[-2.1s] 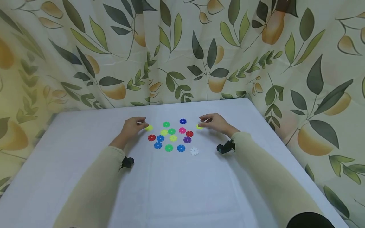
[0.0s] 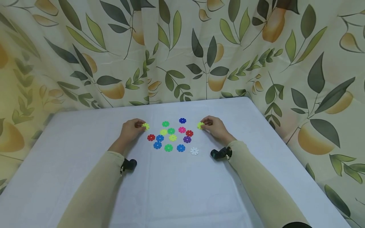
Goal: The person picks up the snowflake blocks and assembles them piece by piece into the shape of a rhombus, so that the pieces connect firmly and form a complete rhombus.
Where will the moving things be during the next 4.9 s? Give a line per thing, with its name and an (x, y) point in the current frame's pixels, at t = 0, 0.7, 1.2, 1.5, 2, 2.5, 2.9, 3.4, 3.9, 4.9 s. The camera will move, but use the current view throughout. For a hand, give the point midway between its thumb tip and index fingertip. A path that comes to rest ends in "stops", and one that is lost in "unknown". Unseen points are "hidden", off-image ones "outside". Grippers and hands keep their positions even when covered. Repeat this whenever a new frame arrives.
yellow snowflake block: (146, 126) (143, 127) (142, 131) (142, 133) (144, 137) (150, 141) (156, 144) (161, 146) (167, 149) (170, 150)
yellow snowflake block: (201, 125) (203, 127) (205, 128) (206, 130) (206, 132) (204, 135) (202, 139) (198, 144) (193, 150) (185, 151)
left hand: (151, 126) (148, 125) (148, 128) (148, 131) (150, 135) (155, 139) (162, 142) (167, 144) (174, 147) (176, 147)
right hand: (208, 125) (211, 125) (213, 127) (213, 129) (212, 131) (212, 134) (208, 138) (205, 143) (199, 150) (192, 151)

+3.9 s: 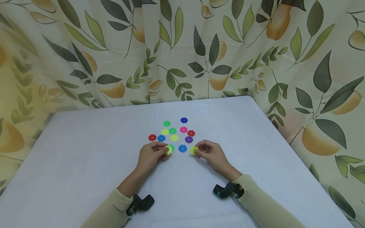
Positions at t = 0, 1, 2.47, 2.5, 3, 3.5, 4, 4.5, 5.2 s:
yellow snowflake block: (169, 150) (172, 150) (175, 150) (175, 150) (175, 151) (176, 153) (176, 153) (176, 151) (174, 150)
yellow snowflake block: (194, 150) (187, 152) (182, 151) stops
left hand: (175, 148) (178, 148) (180, 148) (180, 148) (180, 148) (182, 150) (182, 149) (186, 151) (185, 150)
right hand: (201, 150) (193, 151) (189, 150) stops

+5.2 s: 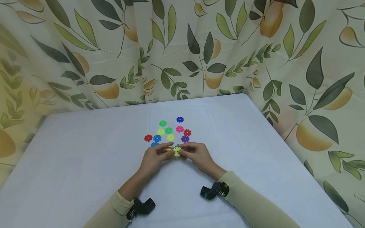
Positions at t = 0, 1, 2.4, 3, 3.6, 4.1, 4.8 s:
white snowflake block: hidden hidden (193, 150) (193, 150) (190, 152) (186, 152) (184, 151)
right hand: (185, 150) (186, 148) (197, 148) (198, 150) (197, 150) (193, 152) (191, 150)

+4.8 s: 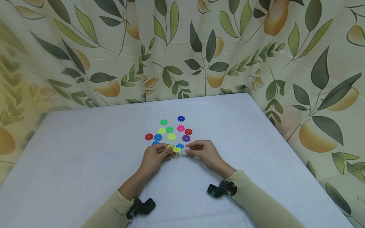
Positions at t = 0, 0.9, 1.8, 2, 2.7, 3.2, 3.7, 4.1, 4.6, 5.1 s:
yellow snowflake block: (169, 147) (170, 150) (171, 152) (169, 153) (166, 152) stops
right hand: (192, 150) (191, 151) (190, 151) (189, 151) (188, 148) (188, 151) (188, 152) (187, 154) (195, 141) (195, 128)

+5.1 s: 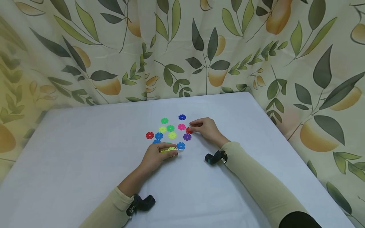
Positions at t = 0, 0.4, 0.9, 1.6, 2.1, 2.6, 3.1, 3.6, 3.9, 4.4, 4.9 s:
red snowflake block: (189, 130) (189, 130) (192, 131) (195, 140) (191, 147) (189, 149) (188, 150) (188, 151) (186, 153) (187, 151) (188, 149)
right hand: (196, 127) (195, 129) (198, 130) (201, 137) (198, 145) (195, 148) (195, 148) (193, 149) (193, 151) (193, 148) (193, 147)

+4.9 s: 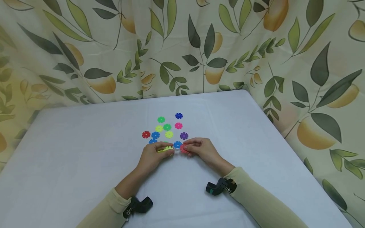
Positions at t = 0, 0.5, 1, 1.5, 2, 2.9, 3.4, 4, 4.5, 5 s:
yellow snowflake block: (161, 151) (161, 151) (162, 151) (161, 151) (163, 161) (160, 161) hidden hidden hidden hidden
yellow snowflake block: (168, 148) (168, 148) (169, 149) (167, 149) (169, 157) (166, 157) hidden hidden hidden hidden
white snowflake block: (176, 149) (176, 149) (176, 149) (175, 148) (174, 150) (172, 154) (169, 149) (169, 148) stops
red snowflake block: (185, 149) (184, 150) (183, 150) (182, 148) (181, 149) (178, 149) (177, 149) (175, 147) stops
right hand: (190, 146) (190, 147) (188, 147) (191, 145) (189, 145) (187, 148) (186, 149) (194, 135) stops

